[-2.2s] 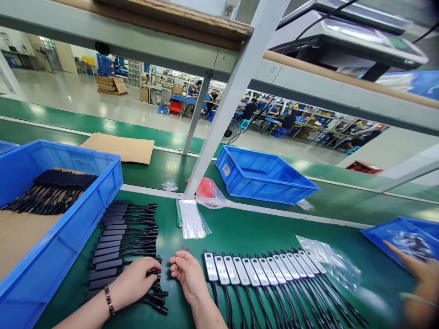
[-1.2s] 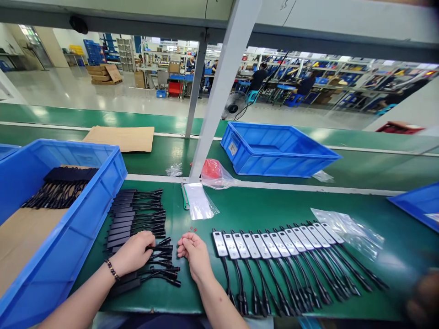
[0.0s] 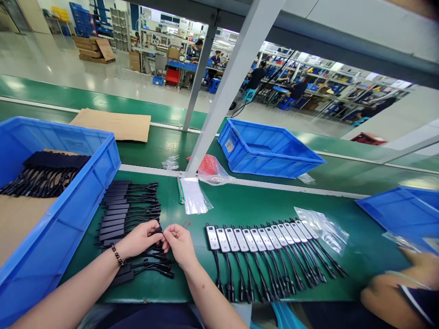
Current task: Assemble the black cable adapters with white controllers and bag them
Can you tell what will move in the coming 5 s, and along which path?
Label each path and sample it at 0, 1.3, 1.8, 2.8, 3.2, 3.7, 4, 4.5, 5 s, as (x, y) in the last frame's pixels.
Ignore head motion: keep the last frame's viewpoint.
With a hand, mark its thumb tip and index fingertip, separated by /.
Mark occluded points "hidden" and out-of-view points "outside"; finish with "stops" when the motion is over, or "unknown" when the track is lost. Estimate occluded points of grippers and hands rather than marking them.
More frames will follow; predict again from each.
black cable adapter: (134, 245) (146, 229) (136, 245) (133, 249) stops
left hand: (163, 235)/(158, 237) (164, 227)/(165, 226) (161, 233)/(160, 235) (162, 231)/(162, 237) (154, 235)/(165, 227) (132, 218)/(139, 219) (139, 228)/(146, 227) (138, 231)/(147, 230) (141, 233)/(156, 222)
right hand: (164, 231)/(165, 235) (177, 216)/(176, 221) (165, 231)/(166, 233) (189, 221)/(184, 221) (193, 225)/(190, 228) (184, 226)/(183, 226) (185, 228)/(187, 228) (184, 225)/(185, 223) (168, 222)/(169, 222)

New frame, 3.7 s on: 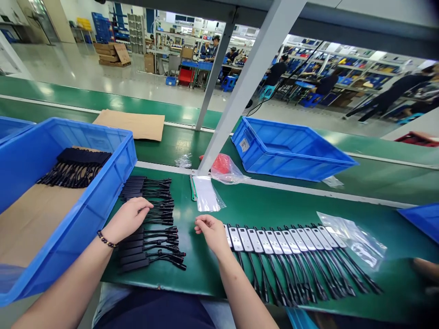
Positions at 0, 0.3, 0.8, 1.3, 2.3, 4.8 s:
left hand: (149, 209)/(154, 210) (154, 219)/(160, 218) (153, 222)/(161, 221) (156, 223)/(169, 215) (171, 221)/(169, 224) unknown
right hand: (197, 220)/(196, 220) (197, 222)/(200, 222) (197, 218)/(198, 217) (182, 215)/(182, 215) (169, 218)/(172, 224) unknown

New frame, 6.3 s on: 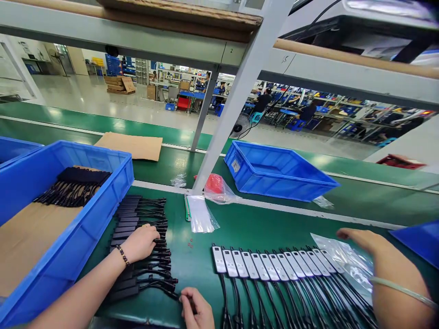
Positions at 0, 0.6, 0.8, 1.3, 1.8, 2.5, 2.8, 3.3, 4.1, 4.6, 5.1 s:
left hand: (154, 242)/(160, 243) (163, 232)/(165, 236) (160, 232)/(162, 232) (164, 232)/(160, 235) (162, 225)/(162, 230) (154, 217)/(158, 218) (151, 229)/(157, 227) (150, 229)/(161, 226) (165, 222)/(165, 226) (163, 223)/(159, 224) (163, 224)/(163, 225)
right hand: (182, 295)/(179, 299) (171, 230)/(172, 231) (164, 229)/(164, 232) (161, 229)/(164, 234) (183, 225)/(182, 228) (193, 244)/(190, 244) (193, 244)/(189, 246) (187, 241)/(182, 240) (170, 223)/(170, 225) (164, 223)/(165, 225) (166, 224)/(166, 226)

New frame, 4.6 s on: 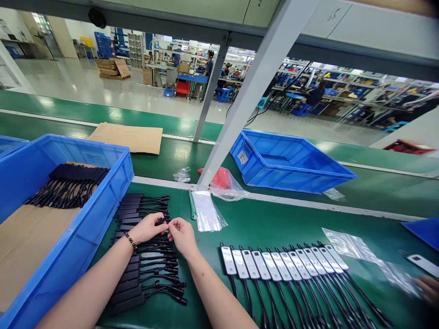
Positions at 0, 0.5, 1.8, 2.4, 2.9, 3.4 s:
right hand: (169, 225)/(169, 227) (171, 227)/(171, 228) (170, 223)/(169, 227) (164, 226)/(167, 229) (180, 217)/(181, 216) (167, 221)/(167, 223)

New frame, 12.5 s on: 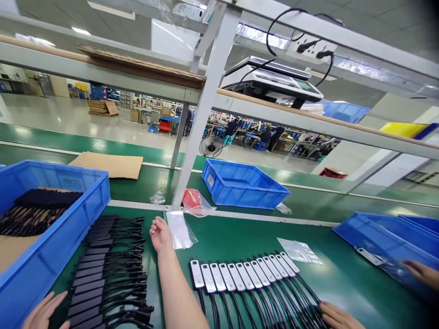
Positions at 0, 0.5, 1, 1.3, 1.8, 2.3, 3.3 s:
right hand: (153, 223)/(157, 221) (154, 218)/(154, 220) (154, 215)/(154, 215) (153, 219)/(156, 219) (152, 219)/(155, 218) (145, 222)/(146, 222) (152, 221)/(153, 220)

